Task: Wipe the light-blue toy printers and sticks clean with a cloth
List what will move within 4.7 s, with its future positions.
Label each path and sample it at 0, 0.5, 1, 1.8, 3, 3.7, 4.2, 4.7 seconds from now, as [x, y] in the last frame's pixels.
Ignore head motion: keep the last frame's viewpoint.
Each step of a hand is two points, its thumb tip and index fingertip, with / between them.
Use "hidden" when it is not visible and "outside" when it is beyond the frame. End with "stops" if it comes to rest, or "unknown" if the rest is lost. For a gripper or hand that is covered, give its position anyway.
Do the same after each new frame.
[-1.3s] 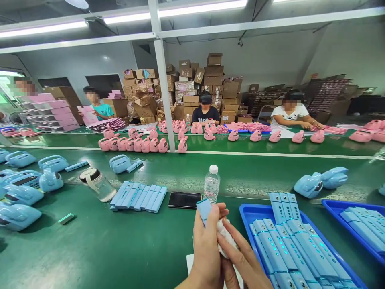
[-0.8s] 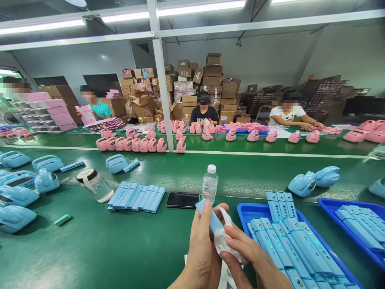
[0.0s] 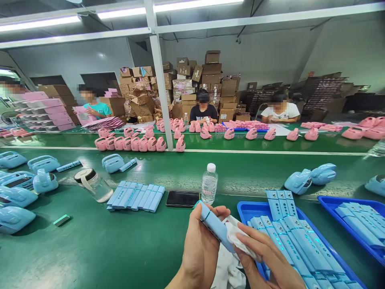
light-blue toy stick: [215, 226] [206, 220] [202, 258] [206, 276] outside [181, 286] [167, 282] [125, 285]
white wiping cloth: [238, 238] [224, 243] [229, 257] [218, 264] [218, 267] [207, 259] [200, 254] [185, 244]
left hand: [200, 204]/[214, 211] [207, 216]/[227, 220] [187, 215]/[204, 238] [198, 225]/[217, 244] [197, 234]/[212, 234] unknown
right hand: [239, 249]/[233, 237] [223, 249]/[213, 242] [229, 245]/[221, 235] [206, 263]/[207, 265] [200, 262]/[204, 244] unknown

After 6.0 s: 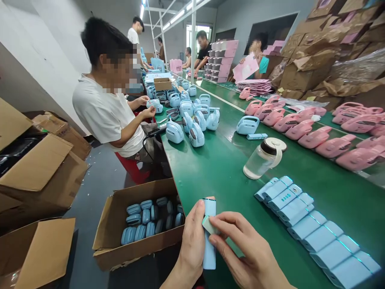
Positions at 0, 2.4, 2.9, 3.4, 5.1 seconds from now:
light-blue toy stick: [209, 234] [251, 255] [338, 218] [322, 218] [322, 218]
small green eraser: [209, 225] [211, 153] stops
left hand: [203, 201]/[207, 200] [246, 222]/[247, 219] [332, 217]/[331, 199] outside unknown
right hand: [218, 237]/[208, 221] [263, 246]/[259, 221] unknown

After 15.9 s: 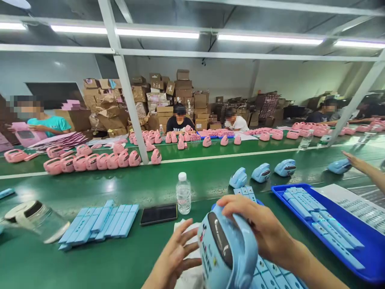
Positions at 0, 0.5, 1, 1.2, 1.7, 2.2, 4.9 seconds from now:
white wiping cloth: hidden [215, 241] [209, 241] [201, 241] [186, 234] [168, 262] [262, 222]
light-blue toy printer: [226, 249] [189, 265] [186, 267] [179, 255] [178, 258] [159, 242] [155, 179]
left hand: [183, 250]/[193, 224] [174, 278]/[170, 233] outside/[171, 241] [179, 273]/[163, 241] [179, 269]/[160, 241] [137, 245]/[150, 238] unknown
right hand: [230, 219]/[224, 218] [212, 227]/[200, 228] [201, 233]/[199, 227] [204, 239]/[195, 222] [183, 240]/[178, 239] [167, 261]/[168, 256] [260, 223]/[259, 223]

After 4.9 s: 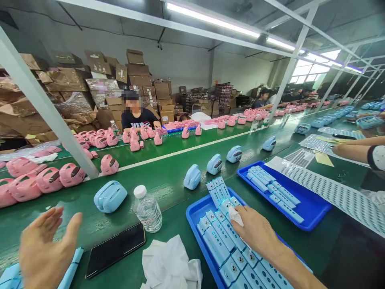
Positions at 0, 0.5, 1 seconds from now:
white wiping cloth: [236, 216] [214, 233] [174, 264]
light-blue toy stick: [229, 210] outside outside

